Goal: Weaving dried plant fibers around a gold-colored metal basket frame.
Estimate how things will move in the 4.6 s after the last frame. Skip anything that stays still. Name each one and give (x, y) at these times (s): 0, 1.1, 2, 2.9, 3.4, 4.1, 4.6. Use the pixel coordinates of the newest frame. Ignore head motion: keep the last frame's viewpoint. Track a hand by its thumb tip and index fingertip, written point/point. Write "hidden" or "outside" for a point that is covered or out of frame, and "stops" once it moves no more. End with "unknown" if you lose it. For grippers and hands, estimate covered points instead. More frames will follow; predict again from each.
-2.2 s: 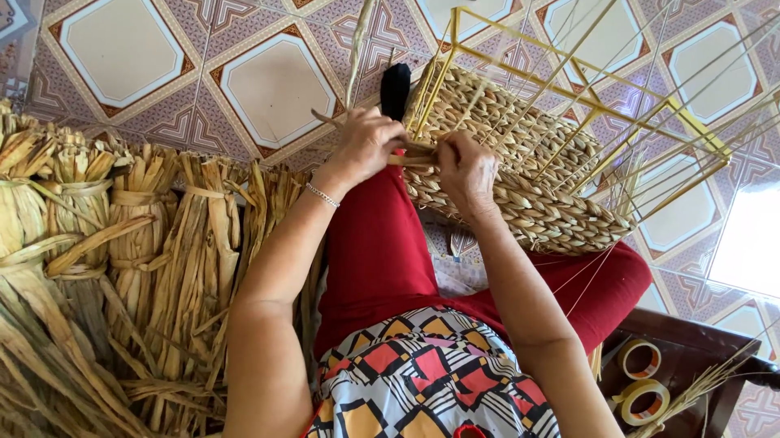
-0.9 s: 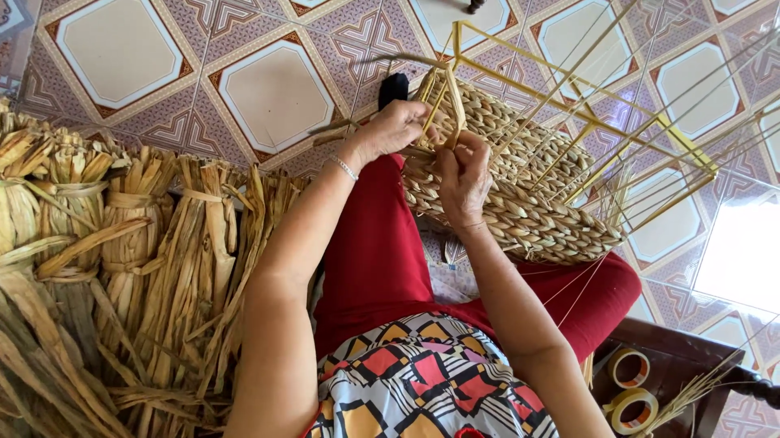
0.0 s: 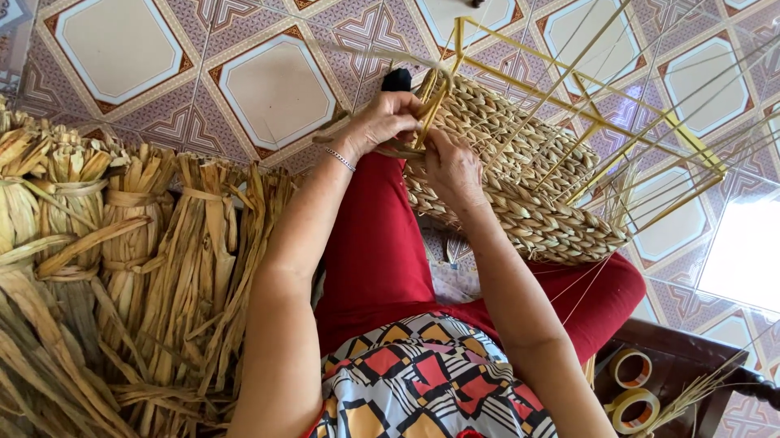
long dried fiber strand: (433, 73) (511, 97) (537, 84) (376, 136) (327, 109) (549, 191) (521, 179)
left hand: (421, 125)/(427, 117) (418, 146)/(423, 128) (407, 125)/(407, 128) (355, 95)/(356, 103) (292, 74)/(295, 60) (422, 177)/(416, 155) (429, 133)/(425, 126)
right hand: (430, 144)/(428, 136) (434, 150)/(435, 158) (432, 160)/(434, 133) (433, 157)/(440, 129) (408, 159)/(415, 137) (437, 138)/(430, 138) (471, 134)/(457, 132)

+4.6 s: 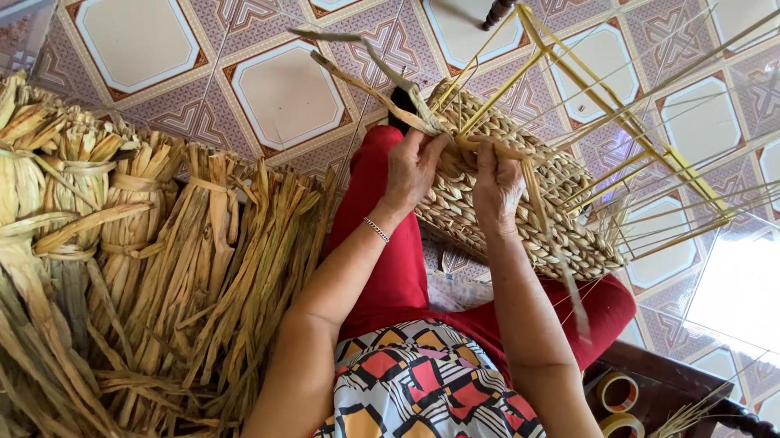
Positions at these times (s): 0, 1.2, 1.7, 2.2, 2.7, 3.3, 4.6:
long dried fiber strand: (533, 189) (547, 195) (572, 237) (552, 280) (553, 284) (469, 179) (556, 185)
left hand: (445, 138)/(441, 131) (451, 155)/(456, 137) (440, 159)/(436, 152) (423, 158)/(429, 139) (432, 157)/(430, 142) (467, 125)/(461, 131) (465, 140)/(464, 137)
right hand: (487, 141)/(472, 139) (478, 145)/(459, 134) (461, 145)/(474, 141) (449, 162)/(451, 157) (473, 164)/(479, 169) (460, 247)/(461, 249) (557, 193)/(544, 215)

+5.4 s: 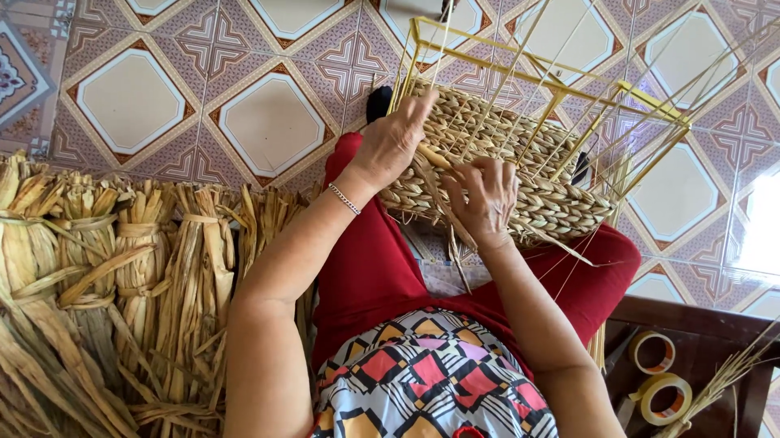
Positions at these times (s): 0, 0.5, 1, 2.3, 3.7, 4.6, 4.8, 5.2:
long dried fiber strand: (518, 221) (520, 214) (471, 219) (514, 222) (466, 203) stops
dried fiber strand with brown tip: hidden hidden hidden hidden hidden hidden (260, 204) (290, 196)
left hand: (422, 124)/(434, 92) (420, 148)/(433, 149) (441, 165)/(427, 158) (434, 150)/(455, 147) (369, 149)/(363, 147) (254, 234)/(241, 211) (261, 223)/(255, 214) (287, 206)/(284, 209)
right hand: (444, 175)/(458, 179) (453, 170)/(458, 171) (469, 158)/(483, 164) (508, 157)/(510, 160) (479, 168)/(500, 179) stops

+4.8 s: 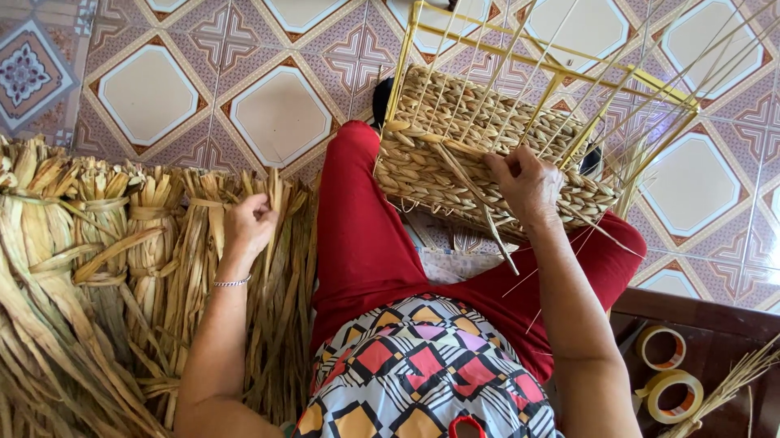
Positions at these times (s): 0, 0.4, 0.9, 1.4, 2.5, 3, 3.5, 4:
woven basket with gold metal frame: (512, 136) (515, 136) (512, 134) (531, 126) stops
long dried fiber strand: (473, 195) (473, 195) (478, 192) (484, 190) (464, 168) (486, 181) (507, 193) (497, 201)
dried fiber strand with brown tip: (273, 195) (302, 187) (382, 243) (637, 231) (601, 225) (609, 214) (631, 160) (625, 224)
left hand: (274, 213)/(269, 205) (299, 197)/(295, 200) (433, 195)/(429, 185) (452, 130)/(451, 122) (453, 114)/(458, 96) (460, 130)/(470, 131) (483, 161)/(467, 144) (462, 141)/(461, 143)
right hand: (489, 159)/(509, 171) (494, 161)/(511, 171) (463, 172)/(453, 163) outside (465, 153)/(477, 148) (492, 160)/(495, 157) (500, 141)/(507, 146) (481, 142)/(506, 142)

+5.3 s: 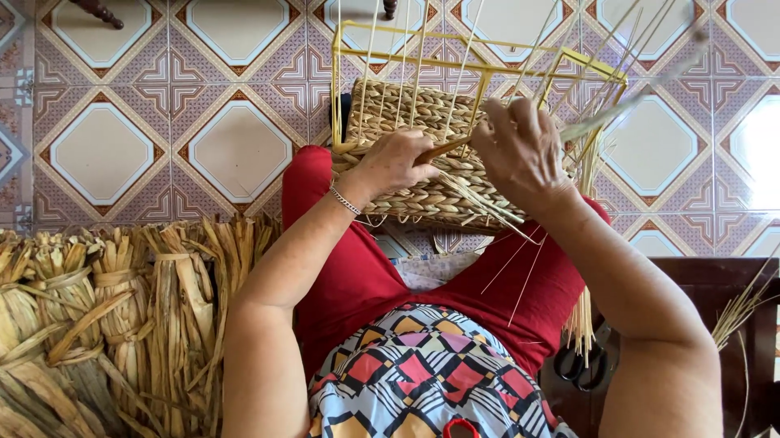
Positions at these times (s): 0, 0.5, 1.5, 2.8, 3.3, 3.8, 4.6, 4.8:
dried fiber strand with brown tip: (579, 125) (545, 134) (542, 197) (497, 197) (500, 197) (501, 194) (533, 200) (539, 202)
left hand: (432, 173)/(422, 162) (421, 149)/(423, 143) (419, 129)/(437, 108) (439, 155)/(440, 138) (432, 153)/(437, 144) (438, 152)/(449, 124) (430, 157)/(430, 153) (441, 138)/(436, 138)
right hand: (481, 137)/(488, 141) (530, 149)/(560, 153) (450, 180)/(463, 167) (470, 138)/(474, 144) (479, 137)/(477, 131) (488, 152)/(486, 146) (447, 153)/(462, 155) (459, 162)/(468, 167)

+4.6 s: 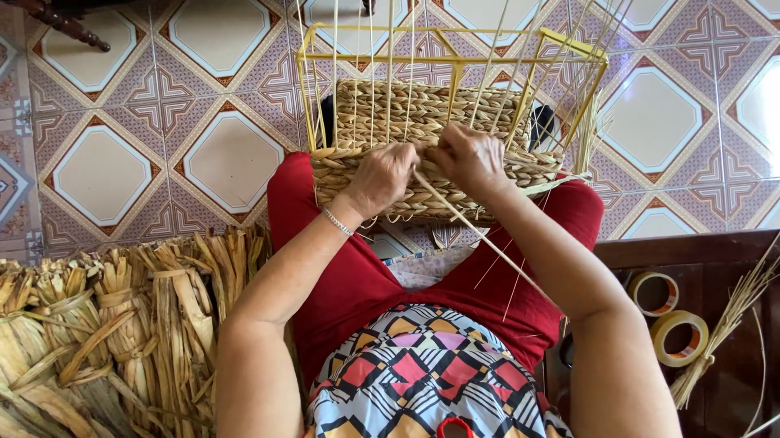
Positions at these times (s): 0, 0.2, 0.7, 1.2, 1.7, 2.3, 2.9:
dried fiber strand with brown tip: (524, 189) (531, 191) (539, 187) (519, 161) (476, 146) (475, 63) (485, 52)
left hand: (416, 155)/(415, 151) (427, 134)/(421, 134) (431, 134)/(430, 122) (432, 138)/(427, 115) (432, 145)/(433, 140) (430, 139)/(427, 124) (427, 138)/(428, 141)
right hand: (433, 149)/(448, 150) (446, 157)/(456, 161) (460, 180)/(473, 171) (471, 159)/(477, 157) (476, 147)/(492, 151) (452, 145)/(456, 142) (451, 128)/(446, 106)

